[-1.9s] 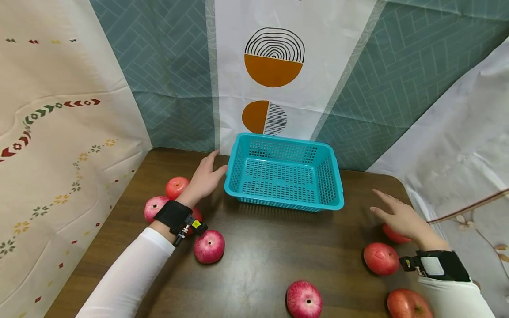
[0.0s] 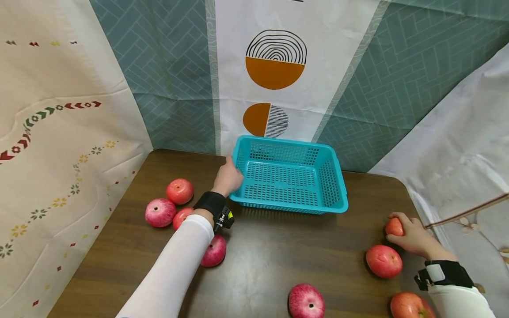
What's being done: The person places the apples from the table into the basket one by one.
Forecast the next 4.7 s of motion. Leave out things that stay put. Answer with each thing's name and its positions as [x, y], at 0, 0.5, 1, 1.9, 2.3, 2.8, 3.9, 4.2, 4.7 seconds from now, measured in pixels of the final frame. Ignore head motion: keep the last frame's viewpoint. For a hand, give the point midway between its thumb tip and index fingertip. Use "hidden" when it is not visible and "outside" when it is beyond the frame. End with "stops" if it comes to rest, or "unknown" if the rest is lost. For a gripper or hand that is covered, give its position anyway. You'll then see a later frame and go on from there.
red-yellow apple: [398, 231] [397, 230] [384, 188] [317, 166] [309, 168] [308, 169] [309, 169] stops
right hand: [389, 227] [388, 227] [374, 185] [309, 164] [301, 167] [300, 170] [302, 168] [302, 166] [299, 163]

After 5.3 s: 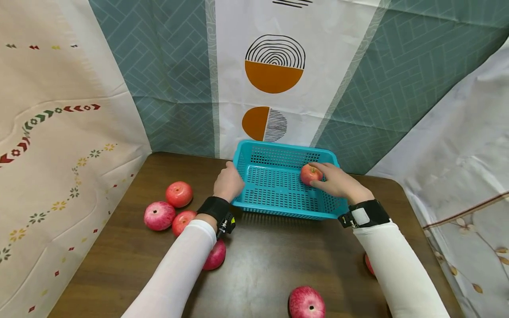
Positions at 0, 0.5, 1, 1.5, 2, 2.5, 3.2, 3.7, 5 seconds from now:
red apple: [376, 262] [376, 262] [376, 262] [376, 262] [376, 262] [376, 262] [376, 262] [381, 259] [384, 249]
right hand: [308, 173] [332, 186] [353, 203] [369, 216] [373, 228] [369, 241] [366, 250] [369, 257] [373, 251]

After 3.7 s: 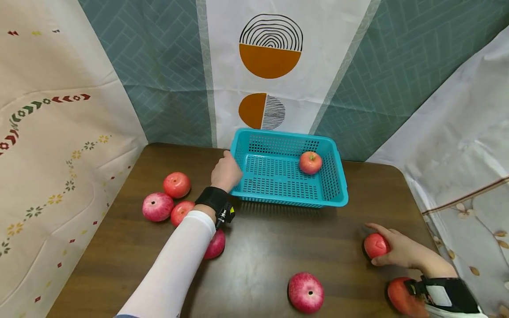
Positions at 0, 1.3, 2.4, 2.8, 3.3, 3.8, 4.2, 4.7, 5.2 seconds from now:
red apple: [380, 248] [384, 238] [365, 187] [341, 180] [321, 182] [315, 186] [313, 189] stops
right hand: [368, 245] [372, 239] [357, 185] [333, 176] [311, 180] [305, 187] [303, 189] stops

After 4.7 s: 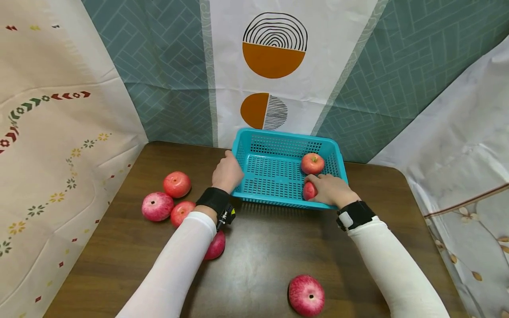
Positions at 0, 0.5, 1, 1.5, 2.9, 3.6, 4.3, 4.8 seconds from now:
right hand: [303, 191] [302, 190] [302, 189] [301, 183] [341, 198] [366, 219] [373, 241] [377, 248]

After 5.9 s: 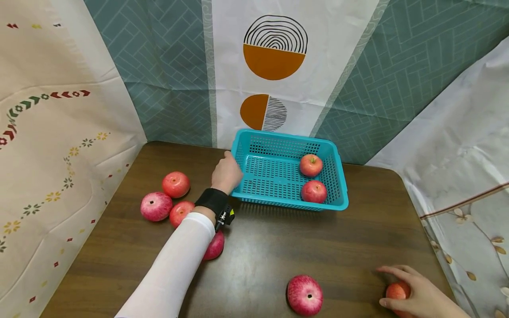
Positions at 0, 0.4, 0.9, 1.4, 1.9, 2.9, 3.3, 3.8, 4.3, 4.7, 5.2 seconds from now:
orange-red apple: [406, 300] [403, 298] [400, 293] [391, 277] [378, 259] [345, 228] [328, 198] [311, 170] [300, 171] [297, 170] [293, 175]
right hand: [377, 285] [380, 293] [381, 292] [374, 275] [362, 256] [329, 232] [312, 203] [299, 173] [289, 174] [287, 173] [283, 179]

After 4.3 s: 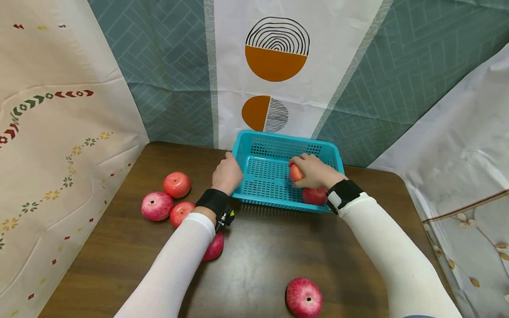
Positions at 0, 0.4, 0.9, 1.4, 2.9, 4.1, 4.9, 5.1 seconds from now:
right hand: [290, 175] [288, 175] [284, 181] [285, 182] [306, 191] [315, 250] [298, 290] [295, 296]

